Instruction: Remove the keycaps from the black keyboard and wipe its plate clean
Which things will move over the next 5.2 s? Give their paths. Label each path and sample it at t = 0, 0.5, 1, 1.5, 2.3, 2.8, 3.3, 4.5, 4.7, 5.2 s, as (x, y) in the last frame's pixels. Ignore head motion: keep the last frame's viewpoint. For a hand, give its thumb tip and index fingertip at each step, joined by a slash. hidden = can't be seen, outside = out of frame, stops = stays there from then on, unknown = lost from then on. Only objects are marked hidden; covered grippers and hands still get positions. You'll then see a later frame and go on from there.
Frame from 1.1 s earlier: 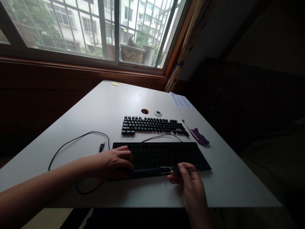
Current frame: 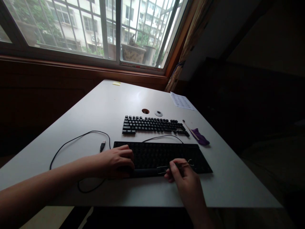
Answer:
black-handled wire keycap puller: (174, 167) (175, 173) (172, 168) (158, 171) (146, 180) (151, 173) (177, 170) (162, 162) (161, 168) (163, 168)
left hand: (128, 175)/(134, 171) (130, 175)/(132, 171) (131, 175)/(132, 171) (132, 167)/(138, 158) (131, 163)/(134, 162) (132, 174)/(138, 172) (132, 179)/(142, 174) (133, 175)/(140, 173) stops
right hand: (169, 163)/(169, 165) (171, 166)/(170, 169) (168, 160)/(167, 163) (151, 169)/(151, 179) (152, 204)/(149, 177) (159, 171)/(153, 170) (180, 163)/(174, 165) (160, 157)/(159, 165) (160, 165)/(157, 171) (159, 164)/(158, 172)

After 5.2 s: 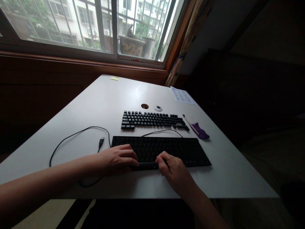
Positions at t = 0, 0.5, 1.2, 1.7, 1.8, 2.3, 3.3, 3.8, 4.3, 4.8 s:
black-handled wire keycap puller: (163, 162) (167, 161) (162, 162) (164, 160) (164, 160) (164, 160) (165, 152) (159, 157) (160, 159) (154, 151)
black spacebar keycap: (144, 165) (144, 165) (144, 165) (144, 164) (144, 164) (143, 164) (140, 147) (139, 142) (134, 140) (133, 143)
left hand: (133, 170)/(139, 167) (132, 170)/(140, 167) (133, 169)/(140, 165) (132, 169)/(138, 165) (132, 168)/(137, 165) (131, 165)/(133, 167) (130, 150)/(135, 150) (131, 147)/(133, 141) (127, 144)/(131, 139) (128, 152)/(132, 147)
right hand: (158, 158)/(158, 166) (156, 155)/(159, 165) (152, 158)/(156, 163) (155, 156)/(157, 164) (155, 155)/(157, 164) (154, 156)/(157, 164) (157, 149)/(155, 149) (152, 159)/(149, 149) (155, 164)/(150, 150) (153, 154)/(147, 148)

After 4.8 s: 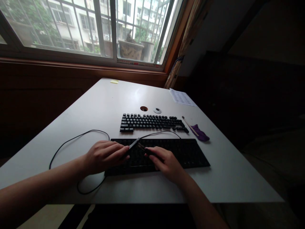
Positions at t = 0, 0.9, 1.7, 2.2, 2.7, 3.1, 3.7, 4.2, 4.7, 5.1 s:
black-handled wire keycap puller: (152, 154) (152, 146) (152, 146) (164, 145) (177, 151) (185, 156) (174, 156) (167, 167) (166, 170) (168, 173)
black spacebar keycap: (131, 146) (129, 138) (126, 135) (128, 139) stops
left hand: (126, 156)/(130, 150) (123, 144)/(125, 137) (122, 139)/(119, 136) (123, 142)/(122, 138) (123, 143)/(123, 138) stops
right hand: (151, 157)/(146, 150) (155, 148)/(151, 151) (158, 151)/(153, 146) (167, 147)/(169, 146) (187, 146)/(184, 153) (194, 151)/(195, 154) (166, 152)/(165, 148) (161, 165)/(157, 159) (161, 168)/(156, 162) (163, 170)/(158, 168)

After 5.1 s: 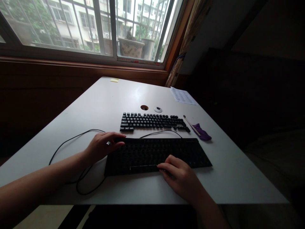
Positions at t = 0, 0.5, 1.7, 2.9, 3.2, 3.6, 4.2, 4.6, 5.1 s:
black-handled wire keycap puller: (169, 174) (169, 176) (151, 142) (156, 134) (158, 133) (155, 136) (153, 140) stops
black spacebar keycap: (129, 140) (129, 140) (133, 140) (144, 129) stops
right hand: (164, 170)/(158, 168) (164, 172)/(158, 169) (146, 142)/(143, 138) (153, 132)/(151, 129) (154, 130)/(151, 128) (151, 133)/(147, 129) (144, 139)/(146, 128) (142, 141)/(146, 130) (141, 141)/(146, 130)

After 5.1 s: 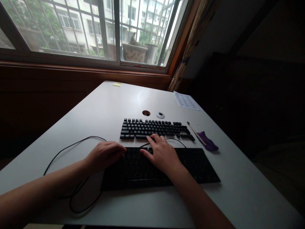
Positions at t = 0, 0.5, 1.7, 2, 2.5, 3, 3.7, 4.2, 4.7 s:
black-handled wire keycap puller: (152, 150) (152, 150) (153, 151) (170, 143) (178, 146) (181, 151) hidden hidden hidden
left hand: (123, 152)/(125, 152) (122, 152)/(125, 152) (122, 152)/(125, 152) (122, 152)/(125, 152) (122, 154)/(125, 154) (122, 159)/(125, 160) stops
right hand: (142, 150)/(147, 137) (142, 150)/(147, 136) (142, 150)/(148, 136) (163, 141)/(165, 140) (172, 144)/(173, 141) (174, 148)/(175, 148) (175, 140)/(172, 138) (173, 140)/(168, 132) (172, 140)/(167, 133)

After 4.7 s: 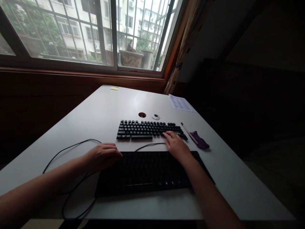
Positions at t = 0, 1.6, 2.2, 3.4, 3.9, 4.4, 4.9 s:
black-handled wire keycap puller: hidden hidden (165, 173) (176, 183) (172, 183) (169, 178) (169, 180)
left hand: (119, 157)/(122, 159) (119, 157)/(122, 159) (146, 174)/(151, 163) (138, 174)/(146, 165) stops

